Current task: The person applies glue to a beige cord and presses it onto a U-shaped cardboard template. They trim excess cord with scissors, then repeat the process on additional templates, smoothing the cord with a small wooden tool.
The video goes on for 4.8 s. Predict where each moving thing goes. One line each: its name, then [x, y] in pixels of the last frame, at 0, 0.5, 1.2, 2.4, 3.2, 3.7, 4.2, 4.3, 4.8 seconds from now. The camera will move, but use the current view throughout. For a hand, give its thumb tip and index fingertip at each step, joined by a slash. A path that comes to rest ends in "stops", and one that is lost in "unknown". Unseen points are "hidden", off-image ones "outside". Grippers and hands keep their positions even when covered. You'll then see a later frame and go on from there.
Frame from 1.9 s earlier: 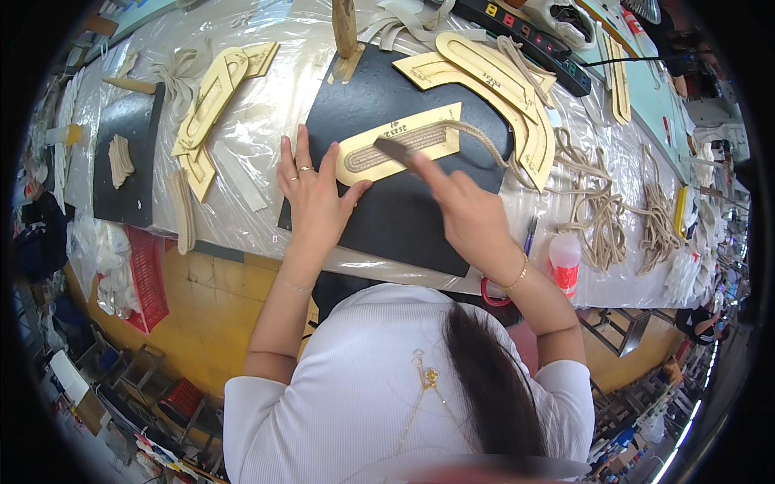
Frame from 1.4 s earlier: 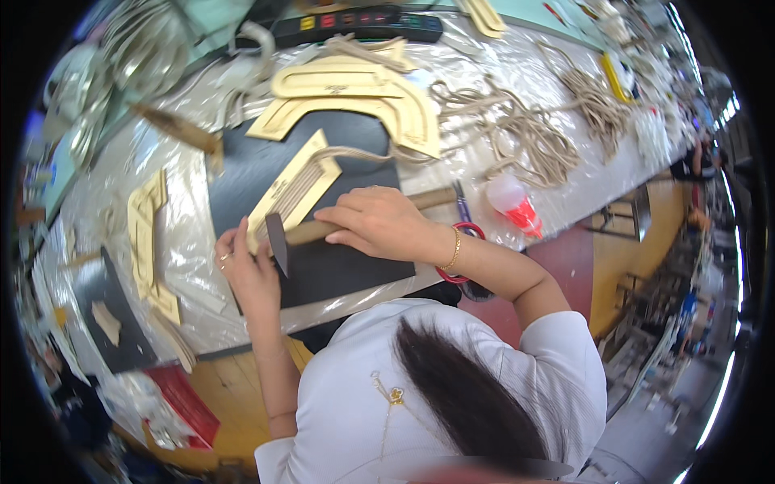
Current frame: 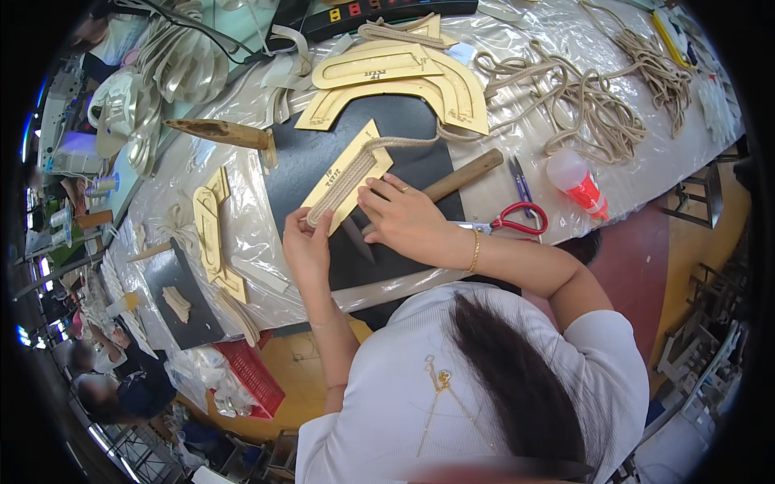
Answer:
folded beige cord piece: [344, 185] [359, 189] [365, 213] [405, 269] [385, 237] [410, 223] [404, 232] [408, 232] [411, 232]
long beige cord: [418, 142] [418, 142] [430, 170] [438, 160] stops
red-handled scissors: [494, 224] [494, 224] [506, 228] [460, 240] [457, 218] stops
glue bottle with red label: [576, 184] [576, 184] [576, 184] [576, 184] [576, 184] [600, 159] [545, 138] [549, 139] [547, 128]
left hand: [328, 212]/[311, 215] [326, 219]/[310, 212] [381, 189]/[368, 177] [428, 208]/[432, 216] [360, 200]/[348, 188] [433, 223]/[408, 186] [434, 245]/[409, 198] stops
right hand: [371, 242]/[370, 204] [385, 239]/[374, 202] [524, 252]/[525, 219] [446, 279]/[449, 250] [526, 213]/[542, 172] [632, 225]/[599, 104] [651, 224]/[536, 57] [644, 225]/[528, 54] [628, 199]/[541, 60]

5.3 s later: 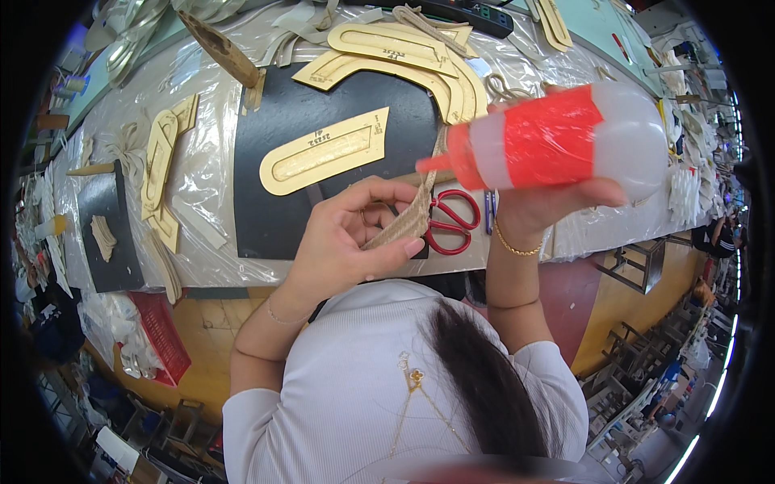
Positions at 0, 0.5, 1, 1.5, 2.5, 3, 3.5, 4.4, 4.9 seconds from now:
folded beige cord piece: [401, 226] [409, 231] [167, 260] [162, 269] stops
red-handled scissors: [434, 218] [434, 218] [434, 218] [434, 218] [434, 218] [434, 218] [434, 218] [432, 214] [514, 216]
glue bottle with red label: [551, 142] [538, 129] [481, 112] [432, 112] [334, 124] [286, 137] [563, 100] [555, 200] [589, 226]
left hand: [417, 250]/[414, 193] [414, 258]/[415, 200] [155, 248]/[143, 253] [158, 223]/[125, 235] [303, 192]/[277, 157] [305, 190]/[278, 159] [362, 181]/[346, 158] [411, 220]/[416, 202] [494, 219]/[494, 204]
right hand: [615, 211]/[568, 96] [599, 174]/[556, 84] [517, 140]/[507, 83] [422, 135]/[449, 92] [322, 149]/[346, 101] [295, 166]/[298, 114] [625, 124]/[566, 71] [596, 212]/[562, 179] [624, 247]/[602, 209]

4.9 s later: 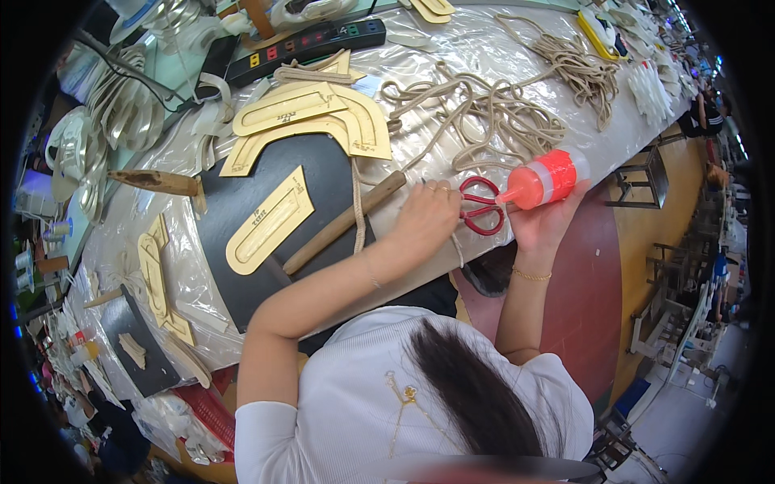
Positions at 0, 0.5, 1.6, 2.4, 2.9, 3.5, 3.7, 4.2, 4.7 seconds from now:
long beige cord: [357, 200] [359, 208] [369, 193] [369, 203] [345, 187] stops
glue bottle with red label: [545, 179] [534, 171] [471, 162] [532, 143] [563, 182] [555, 187] stops
pale fabric strip: [208, 317] [208, 317] [208, 317] [208, 317] [208, 317] [208, 317] [188, 315] [247, 270] [278, 240]
left hand: [449, 216]/[444, 202] [366, 271]/[357, 245] [379, 218]/[386, 207] [387, 267]/[406, 249] [242, 249]/[232, 230] [191, 298]/[184, 300] [181, 305]/[172, 300] [224, 293]/[212, 277] [256, 271]/[243, 264]
right hand: [590, 182]/[551, 155] [585, 175]/[546, 145] [517, 192]/[488, 122] [504, 171]/[540, 118] [554, 172]/[570, 143] [457, 123]/[456, 89] [367, 165]/[356, 129] [248, 288]/[239, 258] [257, 247]/[267, 237]

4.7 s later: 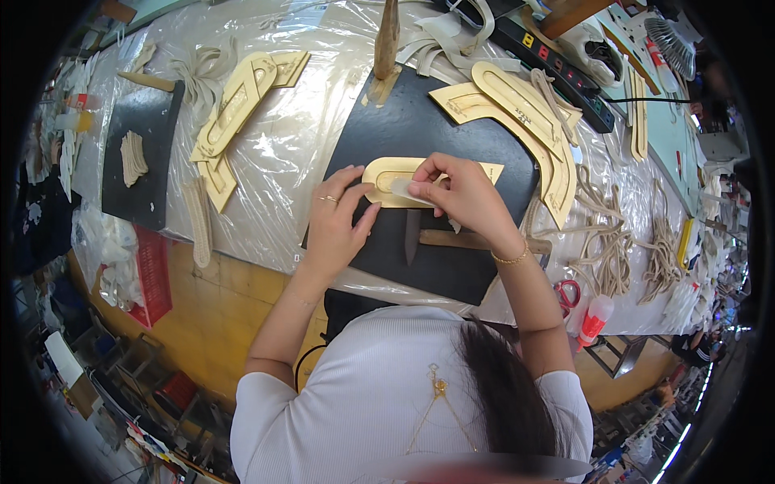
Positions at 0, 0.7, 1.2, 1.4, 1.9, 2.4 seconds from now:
left hand: [372, 201]/[368, 185] [375, 210]/[388, 184] [366, 210]/[382, 185] [362, 211]/[380, 184] [361, 214]/[377, 188] [368, 206]/[386, 177]
right hand: [407, 188]/[420, 187] [394, 181]/[408, 175] [468, 185]/[474, 170] [466, 181]/[475, 169] [465, 180]/[476, 167] [463, 214]/[469, 187]

